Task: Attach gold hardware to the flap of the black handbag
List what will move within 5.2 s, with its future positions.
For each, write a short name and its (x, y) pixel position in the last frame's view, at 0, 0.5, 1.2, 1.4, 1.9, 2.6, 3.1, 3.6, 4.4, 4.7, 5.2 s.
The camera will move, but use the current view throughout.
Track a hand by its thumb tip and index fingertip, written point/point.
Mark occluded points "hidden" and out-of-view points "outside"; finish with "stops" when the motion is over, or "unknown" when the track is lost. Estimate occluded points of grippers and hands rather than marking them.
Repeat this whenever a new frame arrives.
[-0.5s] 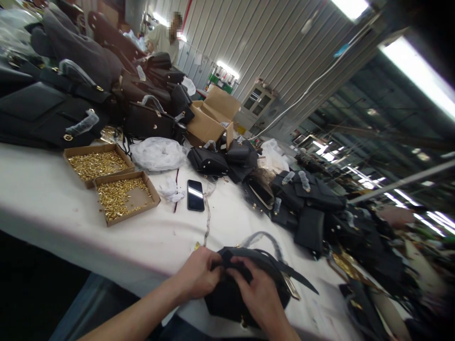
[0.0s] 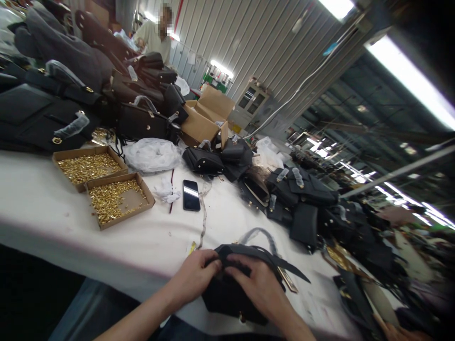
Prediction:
black leather handbag: (244, 283) (243, 283) (247, 284) (261, 290) (267, 291) (254, 278) (244, 277) (244, 271) (253, 286) (250, 283) (239, 273)
left hand: (219, 266)/(223, 273) (218, 269)/(221, 269) (222, 312)/(209, 259) (211, 294)/(203, 252) (246, 311)/(231, 253) (233, 262)/(209, 227) (228, 284)/(210, 240) (207, 252)/(210, 226) (231, 263)/(241, 240) (217, 242)/(220, 230) (224, 234)/(215, 250)
right hand: (229, 267)/(226, 258) (229, 268)/(225, 263) (235, 266)/(228, 260) (249, 247)/(245, 252) (264, 242)/(258, 245) (246, 274)/(248, 235) (240, 278)/(218, 253) (263, 299)/(245, 269) (265, 310)/(249, 283) (236, 277)/(228, 265) (250, 281)/(240, 272)

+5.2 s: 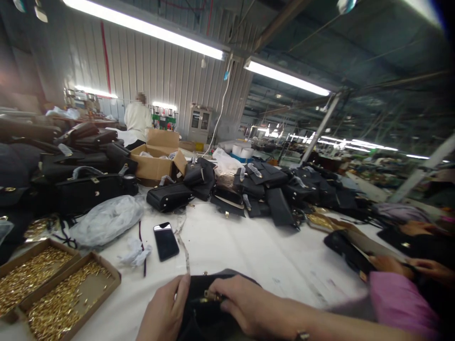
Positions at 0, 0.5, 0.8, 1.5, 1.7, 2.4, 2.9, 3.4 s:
black leather handbag: (217, 311) (213, 323) (210, 324) (204, 332) (207, 331) (214, 337) (222, 302) (230, 296)
left hand: (190, 276)/(191, 297) (189, 292)/(186, 317) (187, 293)/(187, 319) (184, 296)/(180, 327) (185, 294)/(186, 322) (162, 309)/(187, 309) (184, 294)/(195, 281) (197, 284)/(205, 278)
right hand: (228, 314)/(217, 310) (242, 331)/(222, 322) (238, 327)/(222, 319) (236, 326)/(221, 323) outside/(212, 335) outside (215, 302)/(205, 303) (219, 296)/(212, 296)

